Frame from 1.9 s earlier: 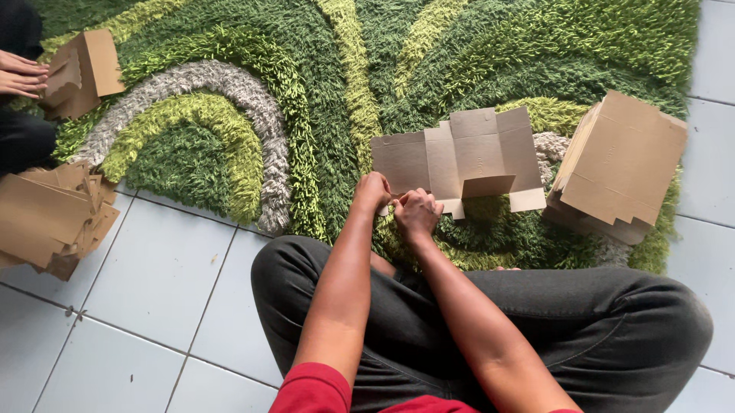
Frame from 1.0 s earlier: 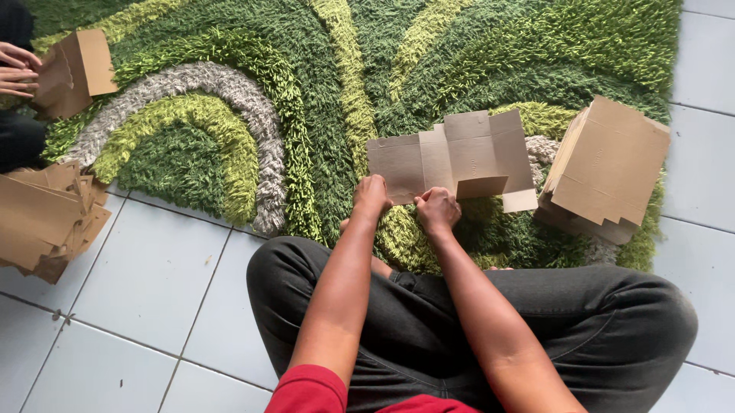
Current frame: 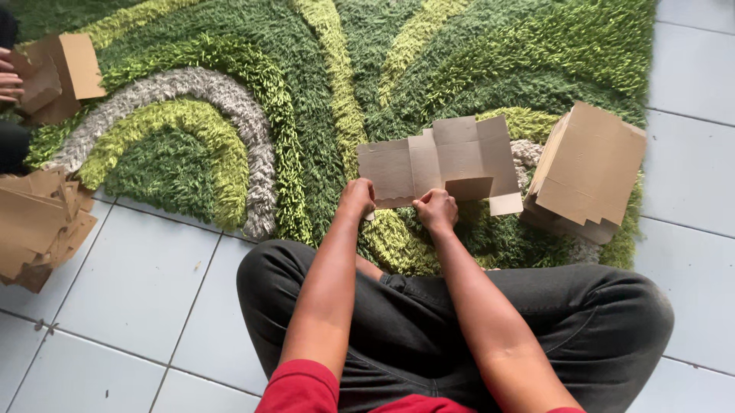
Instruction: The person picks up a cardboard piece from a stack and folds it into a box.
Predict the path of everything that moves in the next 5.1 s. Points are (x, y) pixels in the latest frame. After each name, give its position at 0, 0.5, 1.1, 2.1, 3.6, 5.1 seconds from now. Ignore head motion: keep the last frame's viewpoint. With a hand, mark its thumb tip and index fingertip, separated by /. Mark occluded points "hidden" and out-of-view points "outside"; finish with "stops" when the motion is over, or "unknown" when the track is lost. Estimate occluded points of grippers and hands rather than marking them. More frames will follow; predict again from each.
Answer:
brown cardboard box blank: (438, 166) (442, 168) (451, 163) (453, 163) (438, 131) (433, 145)
left hand: (374, 209)/(374, 204) (374, 183)/(355, 179) (385, 189)/(383, 188) (385, 191)/(382, 189) (369, 187)/(364, 166) (418, 216)/(418, 211)
right hand: (416, 202)/(418, 201) (394, 211)/(387, 188) (390, 212)/(391, 203) (394, 198)/(397, 188) (404, 206)/(415, 195) (440, 220)/(440, 211)

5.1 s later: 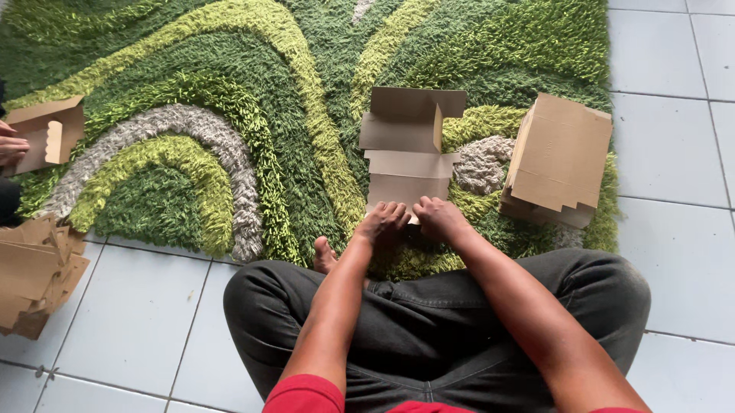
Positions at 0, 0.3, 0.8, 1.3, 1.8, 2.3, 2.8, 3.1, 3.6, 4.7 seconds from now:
brown cardboard box blank: (408, 153) (407, 153) (409, 151) (407, 154) (407, 155) (409, 155) (408, 155) (407, 155) (407, 155) (376, 153)
left hand: (402, 222)/(400, 218) (401, 221)/(399, 215) (398, 219)/(396, 215) (394, 220)/(390, 214) (397, 214)/(396, 214) (389, 212)/(388, 209) (381, 210)/(379, 209) (402, 216)/(388, 207) (401, 213)/(379, 197) (373, 217)/(363, 197)
right hand: (425, 224)/(423, 215) (423, 219)/(423, 216) (420, 220)/(419, 216) (424, 219)/(423, 219) (425, 215)/(424, 215) (431, 216)/(435, 214) (433, 221)/(451, 210) (429, 220)/(453, 207) (408, 214)/(454, 194) (417, 215)/(421, 210)

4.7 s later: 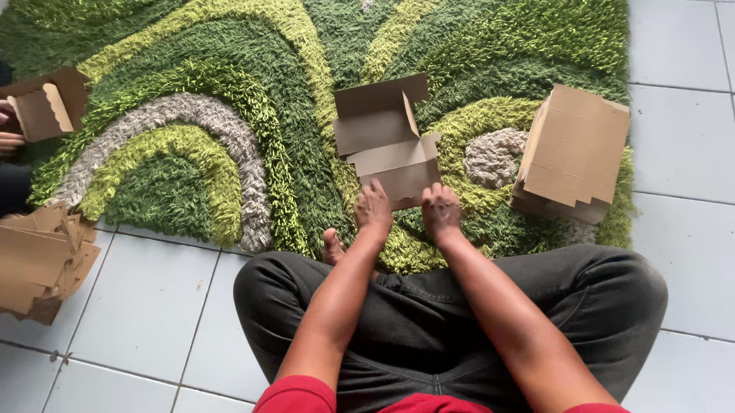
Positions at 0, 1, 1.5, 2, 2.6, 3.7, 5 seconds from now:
left hand: (382, 209)/(373, 189) (395, 203)/(382, 197) (396, 205)/(383, 200) (411, 222)/(411, 199) (410, 227)/(385, 208) (405, 229)/(385, 208) (394, 231)/(379, 209)
right hand: (427, 208)/(431, 203) (427, 220)/(413, 202) (444, 215)/(438, 196) (426, 210)/(419, 194) (427, 214)/(419, 195) (420, 218)/(412, 199) (431, 220)/(423, 199)

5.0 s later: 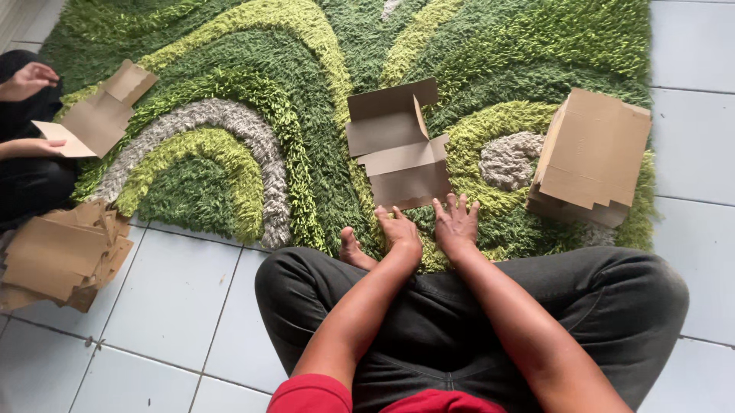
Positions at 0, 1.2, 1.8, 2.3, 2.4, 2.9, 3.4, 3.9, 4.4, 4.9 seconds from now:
brown cardboard box blank: (397, 147) (402, 151) (373, 170) (376, 171) (376, 170) (371, 192) stops
left hand: (408, 234)/(394, 212) (395, 192)/(373, 187) (383, 198)/(365, 207) (420, 217)/(414, 191) (412, 216)/(412, 186) (426, 222)/(408, 195) (438, 233)/(447, 204) (438, 232)/(440, 211) (438, 226)/(439, 220) (438, 225)/(442, 222)
right hand: (446, 223)/(438, 203) (419, 227)/(407, 206) (428, 218)/(428, 218) (425, 237)/(419, 224) (429, 234)/(429, 221) (452, 220)/(445, 214) (451, 227)/(446, 226) (446, 224)/(448, 226) (447, 214)/(449, 214) (449, 215)/(455, 209)

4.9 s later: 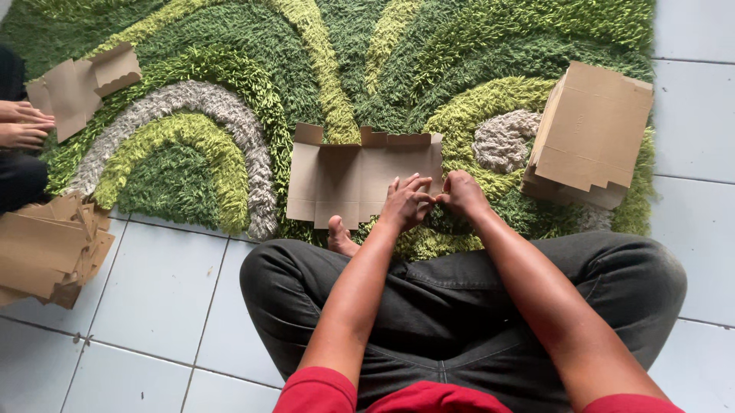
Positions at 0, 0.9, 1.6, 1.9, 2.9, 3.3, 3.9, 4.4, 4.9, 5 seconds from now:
left hand: (429, 210)/(433, 207) (428, 211)/(432, 202) (395, 223)/(392, 193) (401, 205)/(403, 201) (401, 207)/(405, 202) (398, 202)/(405, 202) (398, 199)/(392, 190) stops
right hand: (441, 199)/(447, 193) (444, 204)/(445, 196) (428, 201)/(422, 197) (431, 204)/(429, 198) (423, 213)/(423, 204) (422, 202)/(425, 201) (422, 201)/(427, 195) stops

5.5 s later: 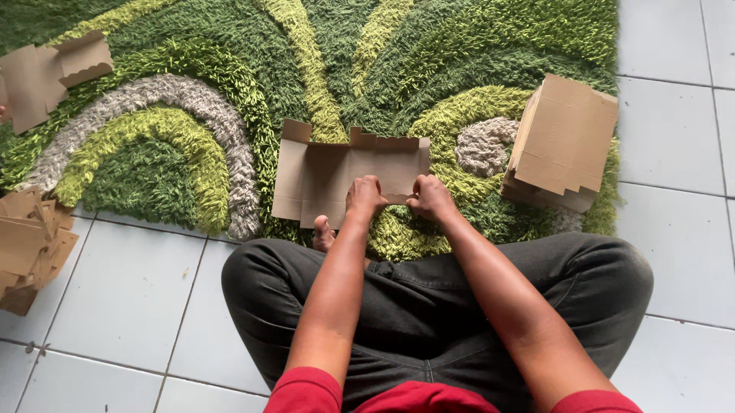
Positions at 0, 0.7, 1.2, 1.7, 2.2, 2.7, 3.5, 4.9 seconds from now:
left hand: (383, 200)/(380, 195) (382, 200)/(378, 193) (370, 194)/(381, 196) (373, 193)/(373, 191) (383, 205)/(372, 195) (376, 199)/(376, 193) (384, 251)/(382, 208) (396, 232)/(391, 189)
right hand: (407, 201)/(415, 193) (411, 204)/(416, 191) (400, 201)/(417, 187) (379, 200)/(411, 180) (396, 205)/(416, 184) (412, 207)/(418, 190) (397, 232)/(390, 202) (418, 217)/(416, 187)

